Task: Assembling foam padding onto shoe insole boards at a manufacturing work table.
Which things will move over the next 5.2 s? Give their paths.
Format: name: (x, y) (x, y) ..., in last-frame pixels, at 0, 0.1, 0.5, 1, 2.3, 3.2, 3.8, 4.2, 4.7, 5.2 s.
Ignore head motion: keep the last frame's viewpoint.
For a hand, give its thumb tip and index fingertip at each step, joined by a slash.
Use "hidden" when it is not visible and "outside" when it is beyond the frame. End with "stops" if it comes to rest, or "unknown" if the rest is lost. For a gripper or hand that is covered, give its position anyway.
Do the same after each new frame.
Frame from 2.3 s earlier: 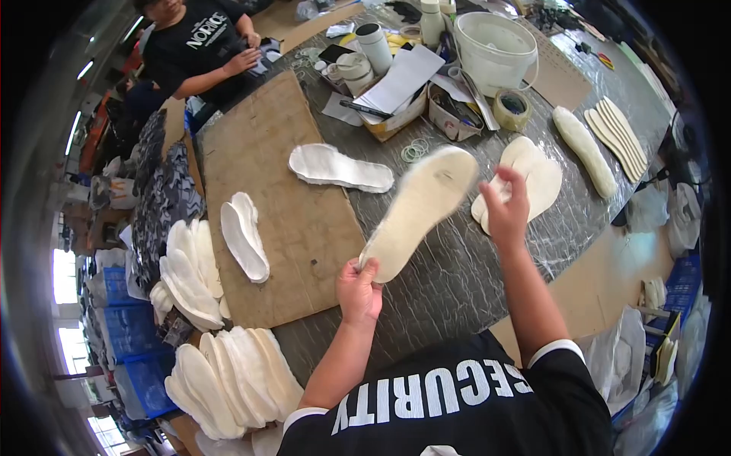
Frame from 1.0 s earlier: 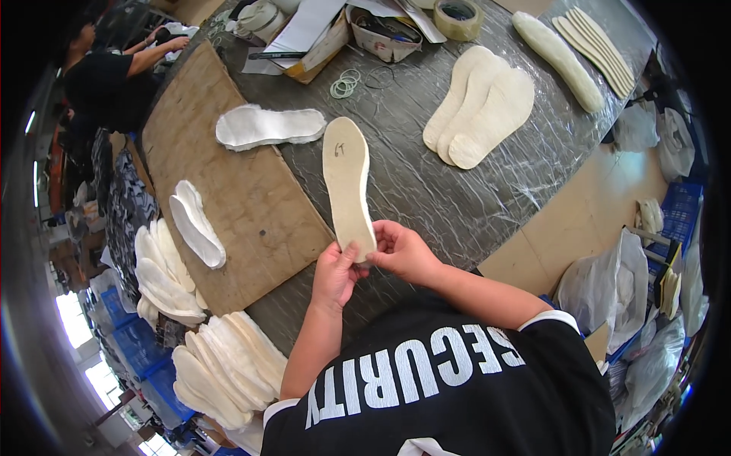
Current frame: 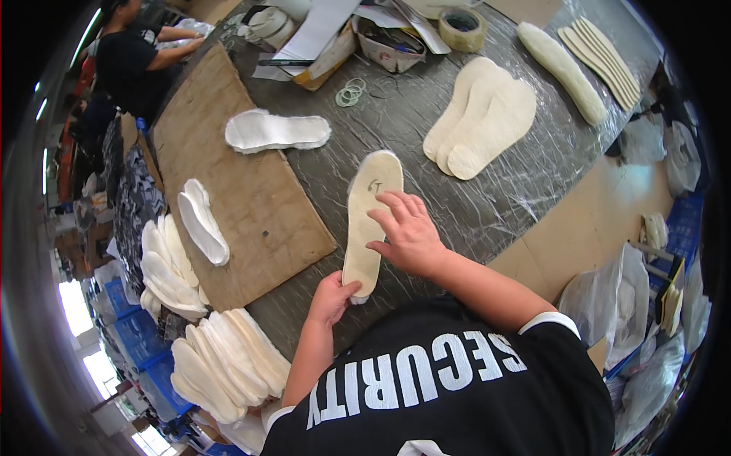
cream insole with fleece padding attached: (368, 222) (360, 223) (323, 261) (126, 328) (136, 317) (158, 295) hidden hidden hidden hidden
cream insole board marked 6T: (496, 128) (496, 128) (496, 128) (496, 128) (496, 128) (500, 126) (526, 162) (543, 235) (431, 249) (419, 271)
left hand: (359, 283)/(360, 274) (357, 282)/(358, 275) (356, 275)/(354, 273) (163, 321)/(162, 314) (183, 291)/(174, 293) (455, 151)/(453, 140) (461, 120)/(461, 124) (455, 119)/(456, 120) (283, 146)/(286, 153) (263, 143)/(264, 142)
right hand: (369, 250)/(371, 214) (352, 248)/(340, 203) (373, 227)/(360, 198) (350, 434)/(332, 427) (317, 427)/(310, 419) (524, 102)/(533, 93) (561, 207)/(567, 206) (588, 196)/(594, 194) (480, 210)/(475, 200) (472, 239)/(466, 227)

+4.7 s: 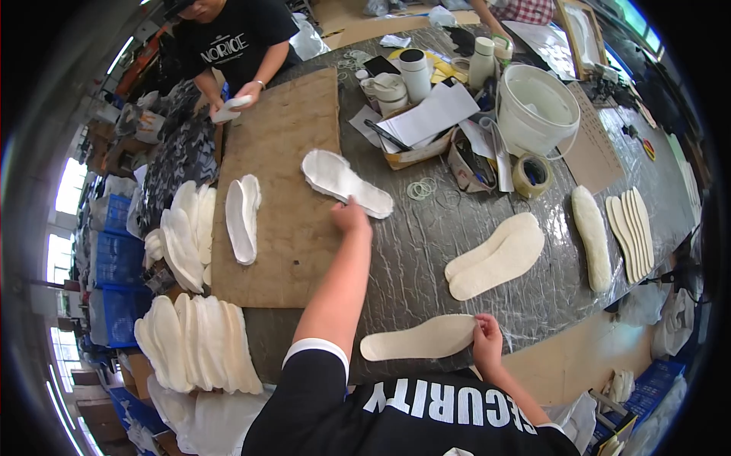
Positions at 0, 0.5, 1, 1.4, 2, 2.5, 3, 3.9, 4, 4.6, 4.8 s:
cream insole board marked 6T: (423, 340) (399, 352) (409, 379) (415, 385) (413, 386) (413, 390) (426, 398) (424, 384) (424, 383) (444, 340) (464, 335)
white fleece insole padding: (346, 184) (351, 193) (393, 331) (399, 328) (399, 333) (393, 336) (393, 336) (393, 336) (393, 336) (437, 334) (447, 337)
left hand: (348, 196)/(347, 203) (337, 187)/(337, 186) (397, 311)/(400, 306) (394, 310)/(390, 304) (390, 316)/(390, 314) (410, 351)/(404, 347) (427, 397)/(420, 371) (397, 393)/(387, 357) (390, 390)/(380, 354) (375, 360)/(380, 330) (382, 357)/(393, 332)
right hand: (473, 326)/(474, 318) (457, 345)/(456, 335) (457, 365)/(459, 352) (461, 368)/(463, 349) (458, 365)/(456, 352) (459, 370)/(458, 352) (467, 357)/(458, 351) (445, 351)/(438, 348) (443, 353)/(441, 344) (440, 362)/(437, 353) (444, 361)/(451, 352)

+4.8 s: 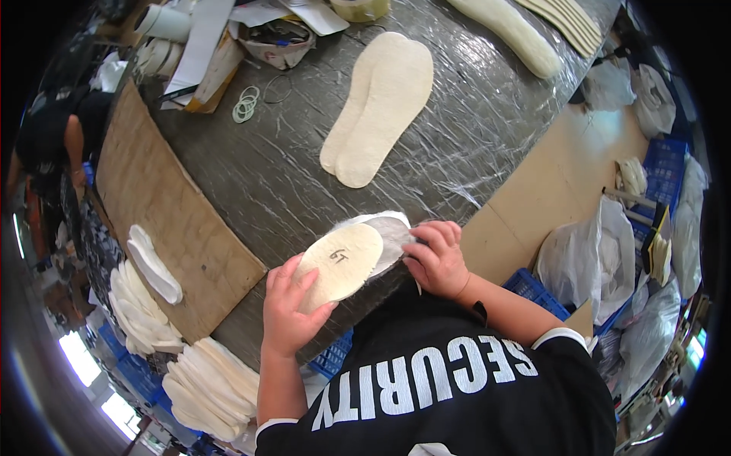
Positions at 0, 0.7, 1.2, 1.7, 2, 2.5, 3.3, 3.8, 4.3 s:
cream insole board marked 6T: (333, 269) (350, 259) (350, 260) (348, 258) (349, 260) (355, 257) (355, 251) (325, 249) (331, 251)
white fleece insole padding: (384, 237) (388, 259) (350, 254) stops
left hand: (330, 307)/(316, 275) (337, 291)/(334, 258) (337, 293)/(336, 259) (336, 294)/(334, 260) (337, 295)/(336, 261) (356, 289)/(344, 258) (369, 266)/(356, 240) (326, 254)/(328, 235) (330, 258)/(334, 240)
right hand: (406, 262)/(403, 250) (411, 247)/(407, 232) (409, 247)/(407, 232) (409, 245)/(405, 231) (408, 248)/(405, 234) (417, 248)/(413, 230) (408, 259)/(397, 249) (404, 248)/(404, 241) (417, 232)/(421, 208)

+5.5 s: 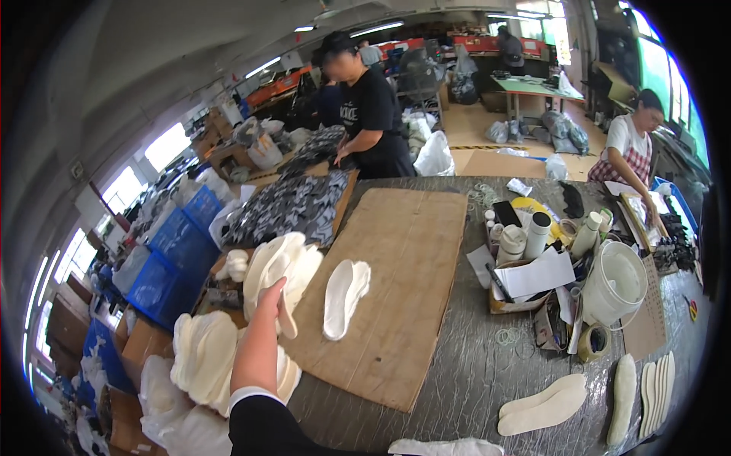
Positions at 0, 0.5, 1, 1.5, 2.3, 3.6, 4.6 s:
cream insole board marked 6T: (283, 306) (295, 321) (259, 324) (402, 442) outside outside (440, 454)
left hand: (277, 277)/(275, 283) (296, 304)/(296, 311) (243, 323)/(263, 326) (390, 442)/(404, 441) outside outside/(419, 455) outside/(440, 452)
right hand: outside outside/(504, 453) outside/(504, 447) outside/(500, 445) outside/(494, 448) outside/(493, 449) outside

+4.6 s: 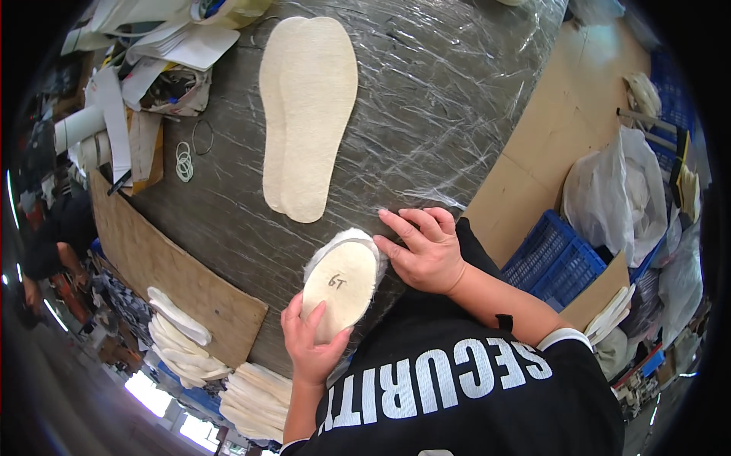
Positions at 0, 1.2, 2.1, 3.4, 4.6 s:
white fleece insole padding: (348, 239) (348, 239) (348, 239) (363, 280) (382, 267)
right hand: (396, 252)/(382, 240) (388, 257)/(379, 244) (387, 255)/(379, 243) (374, 253)/(377, 257) (399, 256)/(389, 246)

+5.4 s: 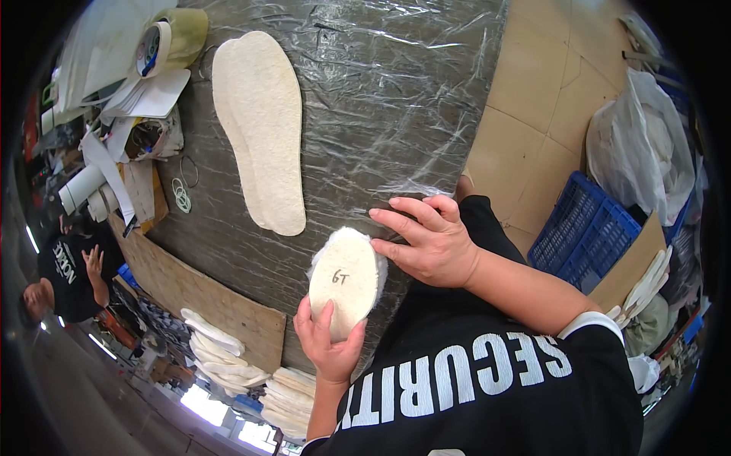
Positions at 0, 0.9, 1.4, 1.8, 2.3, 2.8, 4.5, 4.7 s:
cream insole board marked 6T: (342, 287) (338, 282) (332, 275) (328, 274) (326, 270) (337, 270) (361, 288) (363, 289)
white fleece insole padding: (379, 268) (379, 268) (379, 268) (367, 269) (359, 273) (374, 258) stops
left hand: (355, 325)/(330, 304) (357, 318)/(329, 295) (346, 311)/(324, 289) (340, 309)/(321, 285) (336, 307)/(320, 282) (355, 303)/(330, 284) (353, 286)/(341, 283) (355, 290)/(345, 288)
right hand: (395, 253)/(381, 246) (402, 326)/(387, 319) (392, 325)/(379, 316) (386, 316)/(378, 307) (386, 315)/(375, 303) (397, 322)/(383, 313) (393, 302)/(369, 287) (396, 296)/(378, 285)

